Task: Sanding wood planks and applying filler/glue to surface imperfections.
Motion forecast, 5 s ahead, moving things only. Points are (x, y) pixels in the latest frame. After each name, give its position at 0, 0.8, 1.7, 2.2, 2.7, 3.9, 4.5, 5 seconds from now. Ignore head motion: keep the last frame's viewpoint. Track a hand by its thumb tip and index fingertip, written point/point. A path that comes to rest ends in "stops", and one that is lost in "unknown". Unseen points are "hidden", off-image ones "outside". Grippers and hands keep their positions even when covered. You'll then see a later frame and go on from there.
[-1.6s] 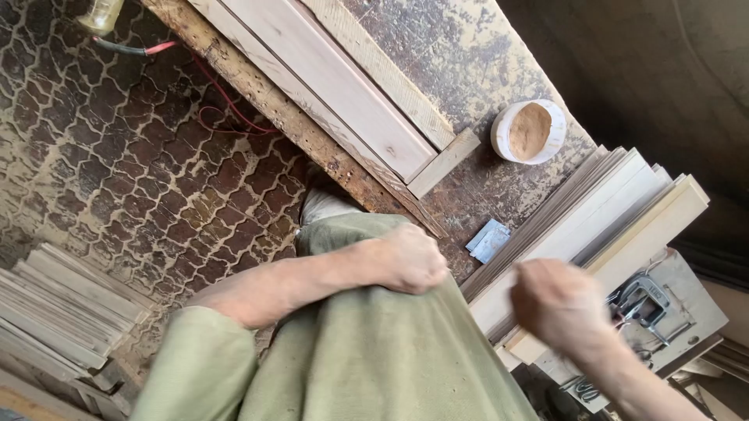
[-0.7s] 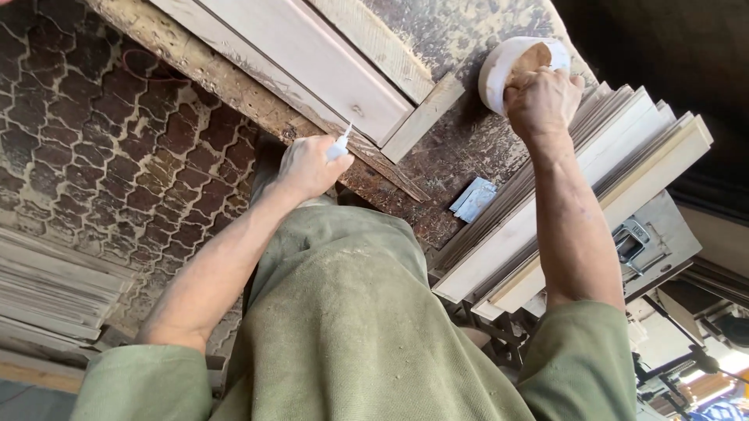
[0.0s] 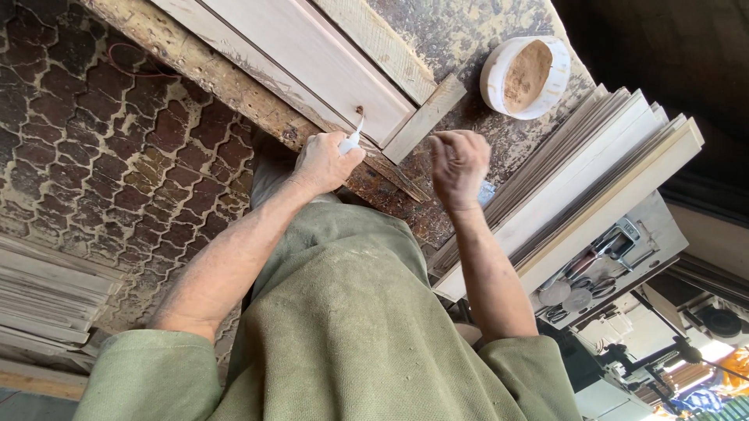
small white glue bottle: (350, 141) (297, 129) hidden hidden hidden (323, 135) stops
folded light blue sandpaper: (485, 192) (485, 192) (350, 116) (341, 102) (326, 72) (449, 161) stops
left hand: (356, 149)/(344, 158) (333, 139)/(316, 150) outside/(277, 0) outside/(276, 1) outside (351, 140)/(337, 151) (353, 135)/(340, 148) (347, 138)/(333, 150)
right hand: (431, 136)/(434, 141) (426, 183)/(445, 166) (365, 139)/(359, 109) (362, 124)/(353, 97) (347, 106)/(336, 66) (441, 184)/(459, 159) stops

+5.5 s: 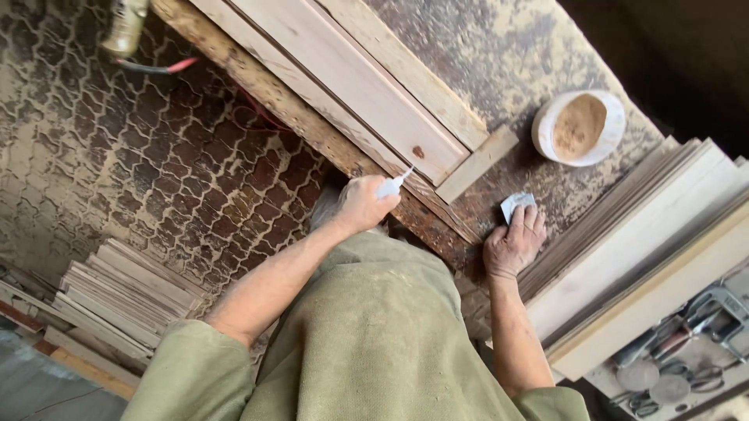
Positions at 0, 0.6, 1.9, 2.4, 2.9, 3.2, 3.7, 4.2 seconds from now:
small white glue bottle: (391, 186) (349, 155) (476, 240) (587, 230) stops
folded light blue sandpaper: (517, 206) (559, 218) (546, 281) stops
left hand: (392, 192)/(381, 199) (352, 175)/(348, 163) (526, 302)/(533, 288) (470, 275)/(461, 246) (381, 218)/(362, 196) (344, 219)/(325, 194) (316, 221)/(297, 199) (321, 217)/(303, 201)
right hand: (506, 226)/(520, 204) (548, 238)/(553, 225) (521, 307)/(538, 279) (636, 268)/(667, 267) (624, 270)/(603, 275) (643, 226)/(645, 236) (508, 211)/(509, 210) (457, 219)/(502, 200)

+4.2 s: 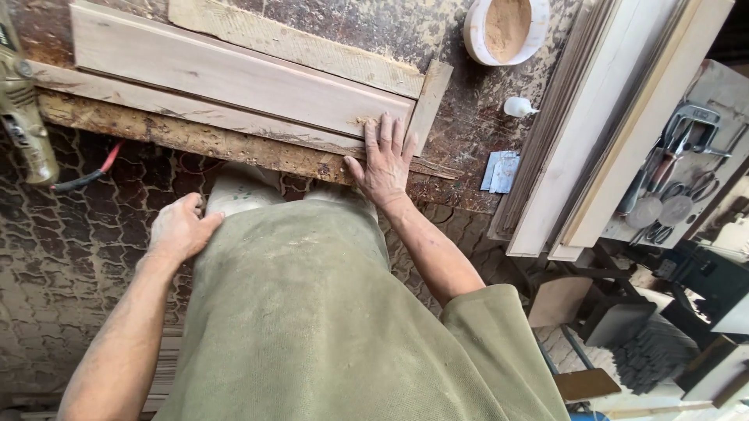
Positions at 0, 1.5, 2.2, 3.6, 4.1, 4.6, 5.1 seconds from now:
electric disc sander: (19, 105) outside outside (292, 143) (264, 161) (229, 152) (319, 161)
left hand: (220, 218)/(201, 212) outside outside (298, 176)/(277, 140) (284, 190)/(259, 158) (263, 189)/(236, 162) (302, 193)/(283, 159)
right hand: (347, 159)/(373, 120) outside outside (368, 178)/(388, 146) (369, 175)/(392, 142) stops

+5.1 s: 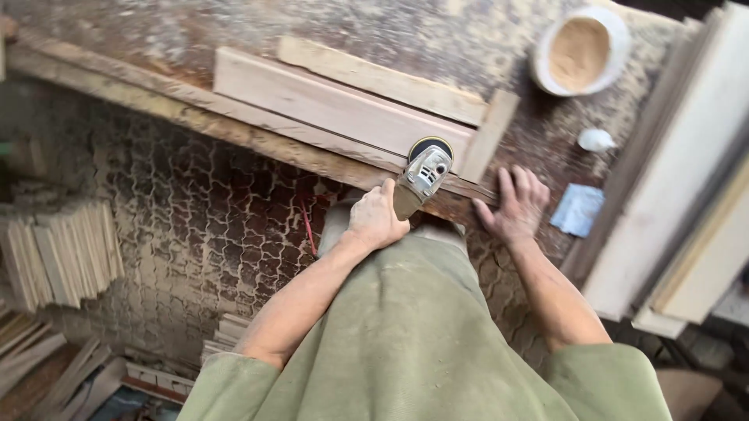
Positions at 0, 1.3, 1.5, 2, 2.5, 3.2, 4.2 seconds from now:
electric disc sander: (415, 187) (228, 164) (262, 162) (248, 159) (416, 197) (245, 147) (207, 167)
pale wood plank with knot: (339, 109) (339, 109) (339, 109) (339, 109) (339, 109) (339, 109) (324, 125)
left hand: (404, 220)/(390, 186) (239, 197)/(220, 176) (262, 197)/(233, 167) (260, 190)/(224, 159) (398, 232)/(388, 194) (264, 174)/(219, 149) (219, 199)/(191, 173)
right hand: (475, 203)/(503, 171) (476, 200)/(515, 158) (473, 185)/(516, 147) (484, 165)/(508, 138) (482, 168)/(508, 139) (487, 169)/(516, 142) (381, 172)/(419, 120)

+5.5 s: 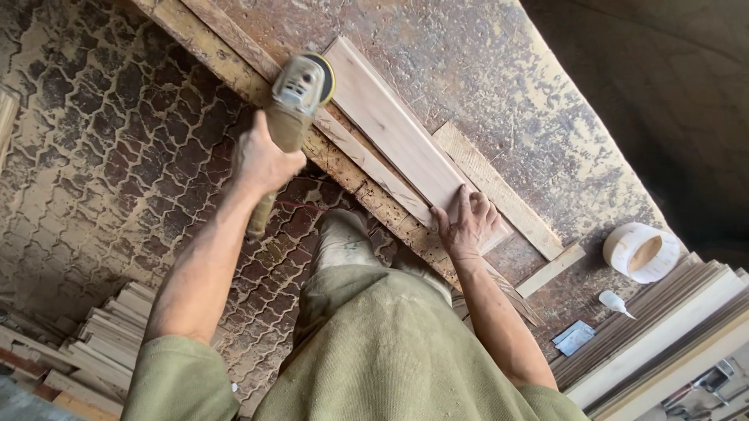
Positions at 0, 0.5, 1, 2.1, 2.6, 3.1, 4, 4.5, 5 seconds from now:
electric disc sander: (289, 119) (288, 116) (369, 186) (360, 145) (216, 206) (245, 256) (244, 194) (292, 209) (340, 223)
pale wood plank with knot: (404, 140) (401, 140) (401, 139) (443, 166) (390, 141) outside hidden hidden hidden
small bunch of pale wood planks: (658, 341) (658, 341) (658, 341) (658, 341) (658, 341) (658, 341) (658, 341) (725, 349) (740, 363)
left hand: (293, 153)/(275, 123) (291, 155)/(274, 126) (353, 217)/(344, 177) (361, 185)/(335, 151) (233, 212)/(215, 215) (262, 254)/(267, 263) (260, 204)/(262, 216) unknown
right hand: (432, 209)/(466, 185) (433, 207)/(465, 183) (432, 207)/(463, 182) (486, 213)/(507, 194) (403, 151)/(414, 146) outside (525, 278)/(531, 273) (636, 366)/(674, 392) (641, 385)/(700, 415)

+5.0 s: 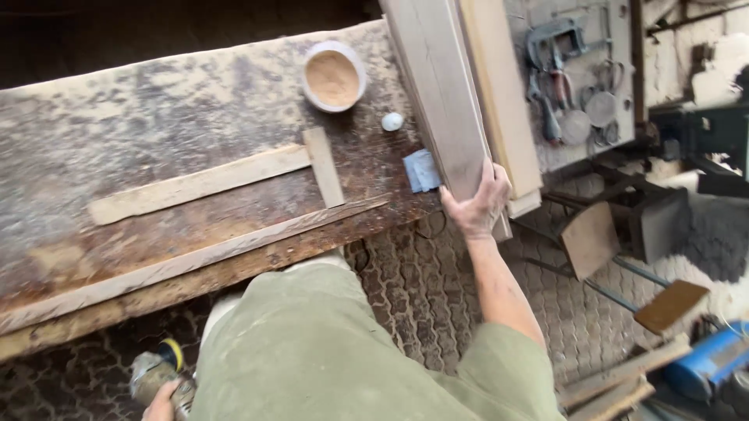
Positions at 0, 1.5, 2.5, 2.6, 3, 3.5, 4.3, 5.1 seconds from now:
small white glue bottle: (392, 122) (392, 122) (392, 122) (392, 122) (392, 122) (392, 122) (392, 122) (307, 227)
electric disc sander: (158, 380) outside outside outside outside outside hidden hidden
small bunch of pale wood planks: (439, 94) (139, 271) (163, 243) stops
left hand: (182, 397)/(184, 396) outside outside outside outside outside (44, 346)/(24, 345) (221, 333)/(194, 315)
right hand: (443, 190)/(486, 159) (138, 329)/(134, 313) outside outside outside (256, 350)/(270, 330) (271, 309)/(278, 291) (252, 261)/(255, 238)

